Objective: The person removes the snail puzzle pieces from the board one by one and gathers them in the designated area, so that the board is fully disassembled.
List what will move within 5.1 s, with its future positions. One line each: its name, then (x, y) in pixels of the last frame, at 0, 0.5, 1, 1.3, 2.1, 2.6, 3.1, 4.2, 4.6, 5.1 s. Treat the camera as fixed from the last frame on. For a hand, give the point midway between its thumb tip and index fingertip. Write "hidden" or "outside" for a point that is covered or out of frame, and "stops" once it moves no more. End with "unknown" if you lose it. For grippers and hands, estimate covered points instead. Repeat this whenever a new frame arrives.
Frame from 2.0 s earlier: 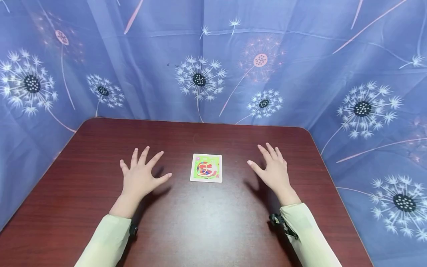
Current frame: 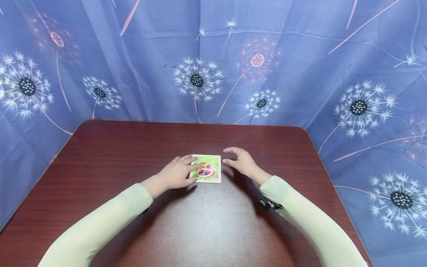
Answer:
left hand: (202, 172) (208, 174) (210, 175) (211, 176) stops
right hand: (226, 156) (222, 157) (220, 159) (220, 160) (220, 161) (220, 160) stops

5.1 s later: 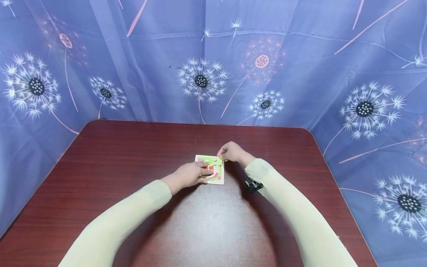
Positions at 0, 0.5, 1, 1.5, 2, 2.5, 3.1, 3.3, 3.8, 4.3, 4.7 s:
green corner puzzle piece: (219, 159) (223, 158) (232, 159) (239, 159) (246, 160) (250, 161) (255, 162) (257, 161) (264, 163) (267, 163) (268, 163)
right hand: (221, 158) (226, 155) (235, 156) (241, 155) (248, 156) (253, 158) (257, 158) (260, 158) (267, 161) (270, 160) (271, 162)

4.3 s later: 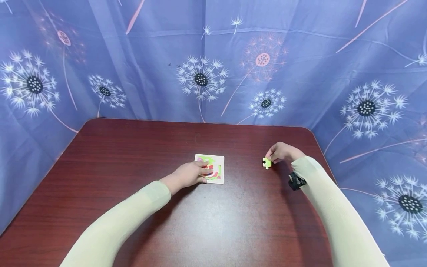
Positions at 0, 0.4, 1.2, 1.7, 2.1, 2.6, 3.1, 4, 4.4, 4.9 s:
right hand: (271, 160) (272, 161) (270, 162) (269, 162) (269, 161) (250, 151) (231, 153) (218, 158) stops

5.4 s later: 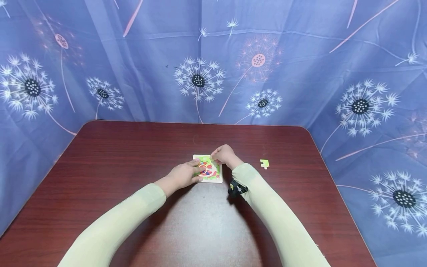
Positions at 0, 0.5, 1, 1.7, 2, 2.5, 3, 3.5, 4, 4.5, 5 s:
green edge puzzle piece with two tabs: (207, 159) (207, 158) (211, 158) (229, 158) (236, 160) (243, 159) (245, 161) stops
right hand: (213, 159) (214, 158) (217, 157) (236, 158) (242, 159) (249, 158) (252, 160) stops

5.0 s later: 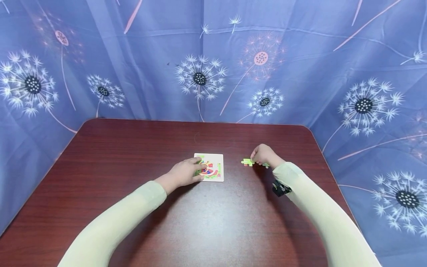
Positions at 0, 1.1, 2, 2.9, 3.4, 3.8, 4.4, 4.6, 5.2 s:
green and pink corner puzzle piece: (200, 158) (200, 158) (200, 158) (199, 159) (200, 159) (200, 158) (210, 154) (215, 154) (228, 154)
right hand: (254, 160) (222, 153) (206, 158) (205, 157) (206, 157) (206, 157) (216, 153) (222, 152) (235, 152)

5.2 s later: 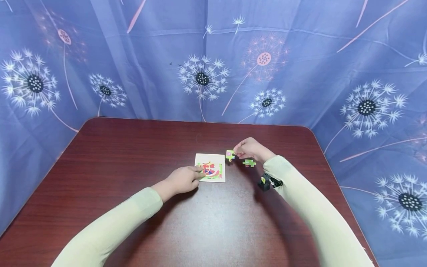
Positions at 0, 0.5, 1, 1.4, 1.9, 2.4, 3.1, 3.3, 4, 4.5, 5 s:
left hand: (203, 178) (203, 178) (203, 178) (203, 178) (204, 178) (204, 177) (211, 174) (214, 176) stops
right hand: (237, 152) (240, 156) (241, 158) (240, 160) (239, 160) (239, 160) (232, 156) (227, 158) (223, 164) stops

